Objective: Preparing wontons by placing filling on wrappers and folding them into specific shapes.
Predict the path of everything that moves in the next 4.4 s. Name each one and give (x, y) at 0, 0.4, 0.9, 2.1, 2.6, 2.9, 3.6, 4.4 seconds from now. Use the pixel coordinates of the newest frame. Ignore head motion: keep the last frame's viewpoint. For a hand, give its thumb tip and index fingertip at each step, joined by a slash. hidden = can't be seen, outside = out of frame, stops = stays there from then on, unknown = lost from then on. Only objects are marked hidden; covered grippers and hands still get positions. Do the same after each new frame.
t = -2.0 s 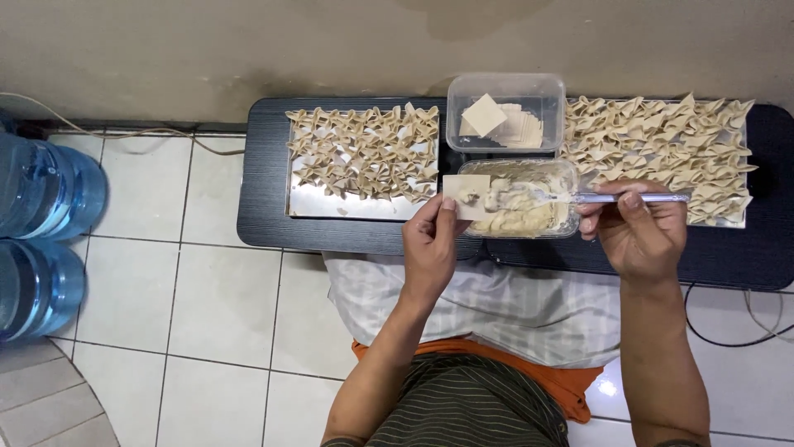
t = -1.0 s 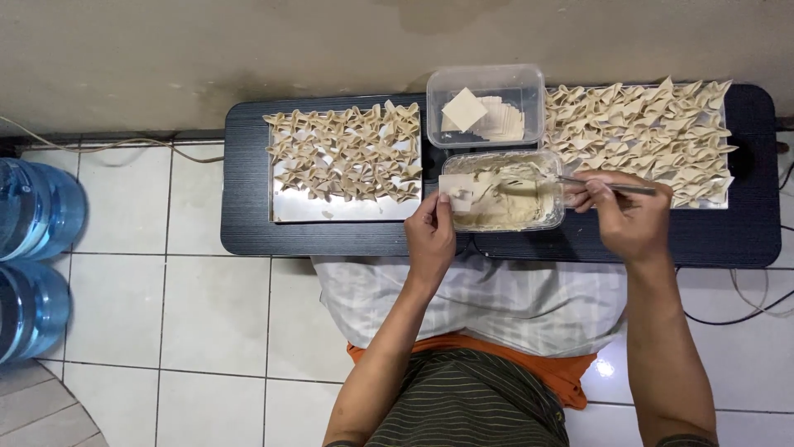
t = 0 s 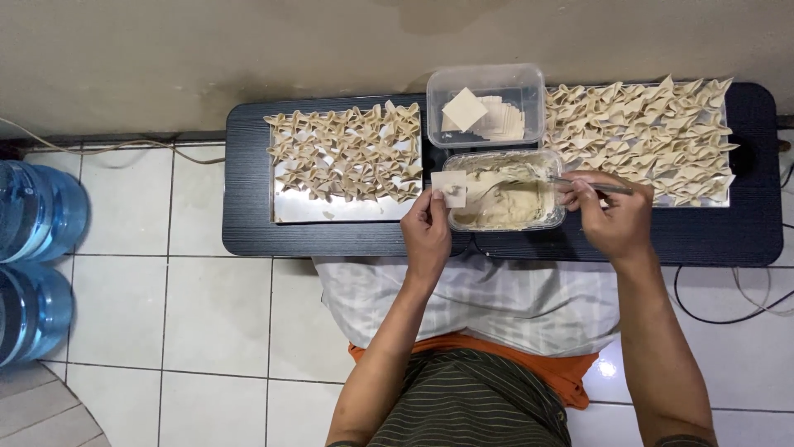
metal fork: (563, 183) (595, 180) (557, 184) (569, 190) (562, 205) (559, 225) (557, 229) (559, 222)
left hand: (438, 195)/(449, 211) (439, 197)/(449, 214) (435, 194)/(449, 201) (447, 197)/(462, 199) (438, 198)/(457, 204) (426, 200)/(446, 204) (424, 205)/(445, 209) (421, 206)/(446, 196)
right hand: (578, 184)/(569, 176) (622, 182)/(609, 172) (571, 186)/(562, 178) (598, 191)/(583, 178) (582, 216)/(572, 202) (567, 236)/(560, 225) (569, 247)/(569, 232) (578, 237)/(569, 215)

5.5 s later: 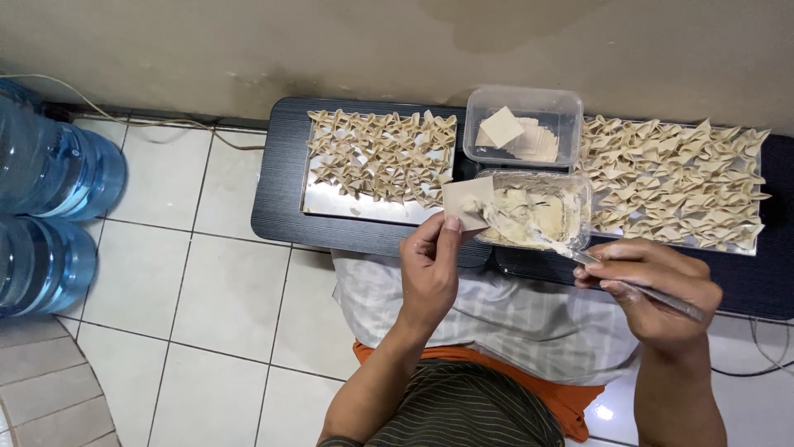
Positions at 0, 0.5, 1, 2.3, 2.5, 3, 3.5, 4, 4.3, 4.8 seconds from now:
metal fork: (593, 263) (581, 270) (589, 279) (596, 209) (590, 208) (601, 203) (586, 210) (590, 200) (609, 200) (636, 199)
square wonton wrapper with filling: (469, 202) (468, 205) (465, 208) (479, 203) (494, 205) (497, 208) (494, 206) stops
left hand: (456, 223)/(477, 219) (453, 220)/(467, 240) (446, 221)/(453, 247) (463, 207)/(471, 226) (477, 208)/(492, 225) (479, 212)/(494, 228) (477, 212)/(492, 223) (473, 210)/(489, 223) (471, 209)/(487, 222) (475, 210)/(480, 229)
right hand: (598, 283)/(599, 272) (584, 289)/(585, 278) (582, 295)/(580, 283) (611, 216)/(602, 206) (593, 209)/(589, 209) (596, 199)/(587, 202) (580, 206)/(567, 202) (605, 192)/(587, 193) (628, 194)/(608, 194) (662, 191)/(644, 191)

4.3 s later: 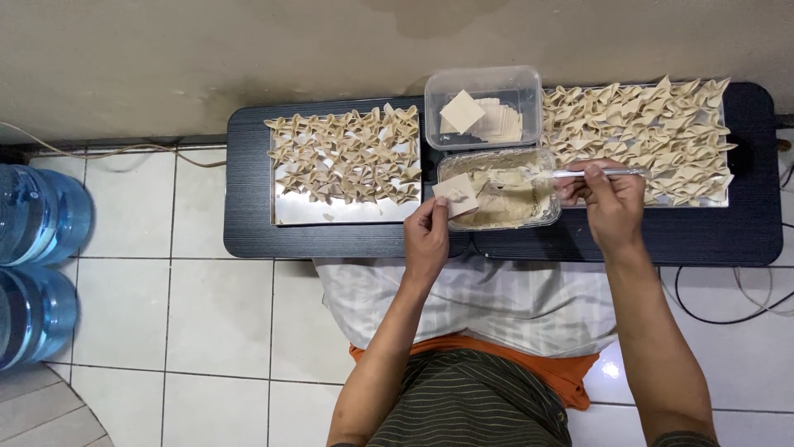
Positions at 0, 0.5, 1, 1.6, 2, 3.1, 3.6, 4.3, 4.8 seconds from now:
metal fork: (574, 174) (598, 172) (564, 188) (555, 223) (555, 229) (555, 235) (555, 220) (550, 228) (539, 233)
square wonton wrapper with filling: (455, 195) (454, 195) (457, 199) (440, 194) (432, 191) (436, 198) (424, 199) (421, 206) (417, 206)
left hand: (438, 201)/(456, 212) (441, 202)/(449, 220) (443, 207)/(454, 229) (427, 207)/(436, 234) (423, 209)/(445, 208) (421, 219)/(444, 224) (414, 216)/(434, 210) (403, 219)/(428, 222) (405, 218)/(430, 210)
right hand: (592, 166)/(573, 168) (622, 162)/(604, 163) (591, 181)/(571, 180) (559, 235)/(550, 223) (556, 239)/(547, 222) (571, 253)/(562, 233) (565, 230)/(553, 221) (565, 241)/(556, 231) (558, 250)/(546, 232)

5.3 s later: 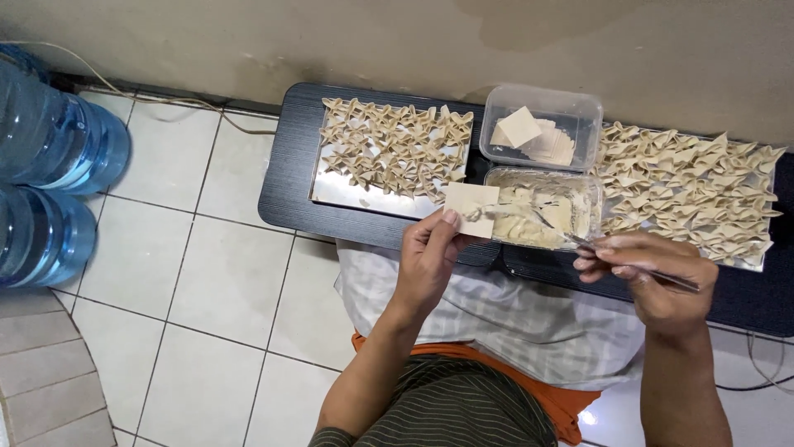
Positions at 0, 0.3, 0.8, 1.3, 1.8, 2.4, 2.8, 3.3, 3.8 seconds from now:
metal fork: (595, 250) (598, 261) (582, 251) (586, 245) (600, 245) (586, 227) (597, 230) (610, 265) (610, 265)
square wonton wrapper with filling: (471, 210) (472, 210) (470, 204) (465, 198) (465, 196) (476, 203) (479, 208) (498, 229) (505, 238)
left hand: (453, 216)/(476, 227) (457, 219)/(482, 227) (453, 216)/(478, 223) (445, 202)/(461, 215) (446, 203)/(454, 223) (460, 212)/(473, 227) (464, 212)/(472, 232) (478, 225)/(485, 248) (487, 232)/(505, 233)
right hand: (617, 268)/(608, 255) (615, 282)/(605, 263) (613, 264)/(602, 247) (624, 259)/(611, 246) (654, 261)/(639, 255) (604, 231)/(597, 219) (636, 214)/(632, 203) (572, 247)/(586, 209) (527, 246)/(528, 219)

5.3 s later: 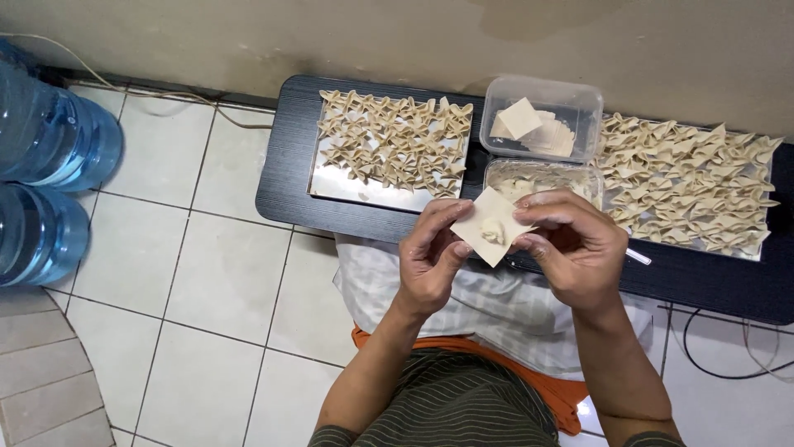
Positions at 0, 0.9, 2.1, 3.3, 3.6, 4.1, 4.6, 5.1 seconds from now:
square wonton wrapper with filling: (493, 227) (502, 237) (502, 241) (504, 254) (502, 259) stops
left hand: (467, 244)/(466, 204) (483, 255)/(482, 214) (496, 250)/(486, 231) (495, 258)/(475, 228) (496, 262)/(469, 231) (497, 264)/(471, 234) (500, 261)/(477, 234) (503, 260)/(477, 229)
right hand: (518, 233)/(522, 214) (523, 245)/(530, 234) (519, 243)/(524, 232) (514, 254)/(526, 244) (519, 262)/(538, 237) (521, 264)/(554, 234) (520, 263)/(552, 235) (517, 260)/(548, 241)

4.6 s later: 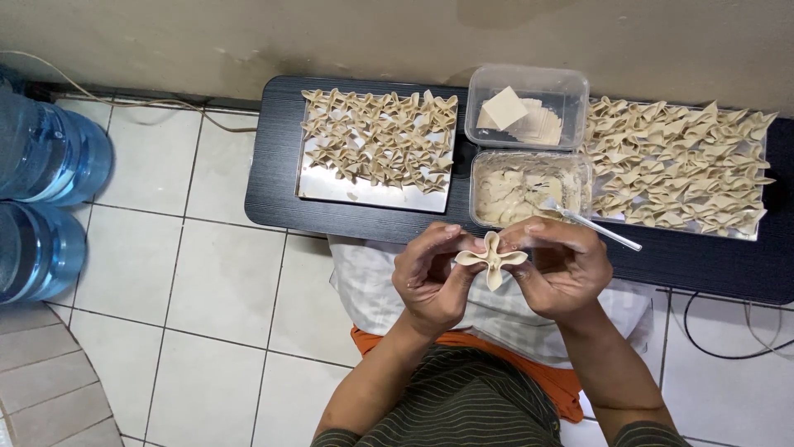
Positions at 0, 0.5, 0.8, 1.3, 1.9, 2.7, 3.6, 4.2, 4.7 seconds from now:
square wonton wrapper with filling: (493, 260) (490, 256) (492, 256) (494, 254) (490, 249) (487, 239) (471, 228) (392, 192) (337, 157)
left hand: (484, 257)/(459, 231) (488, 255)/(459, 225) (487, 256)/(464, 229) (482, 253)/(464, 224) (481, 248)/(464, 219) (480, 240)/(477, 235) (453, 229)/(456, 221) (394, 237)/(401, 243) (417, 264)/(416, 277)
right hand: (506, 257)/(536, 227) (502, 254)/(531, 234) (503, 256)/(532, 229) (508, 254)/(537, 228) (502, 245)/(530, 223) (490, 238)/(494, 233) (476, 209)/(470, 210) (384, 194)/(386, 187) (338, 166)/(334, 156)

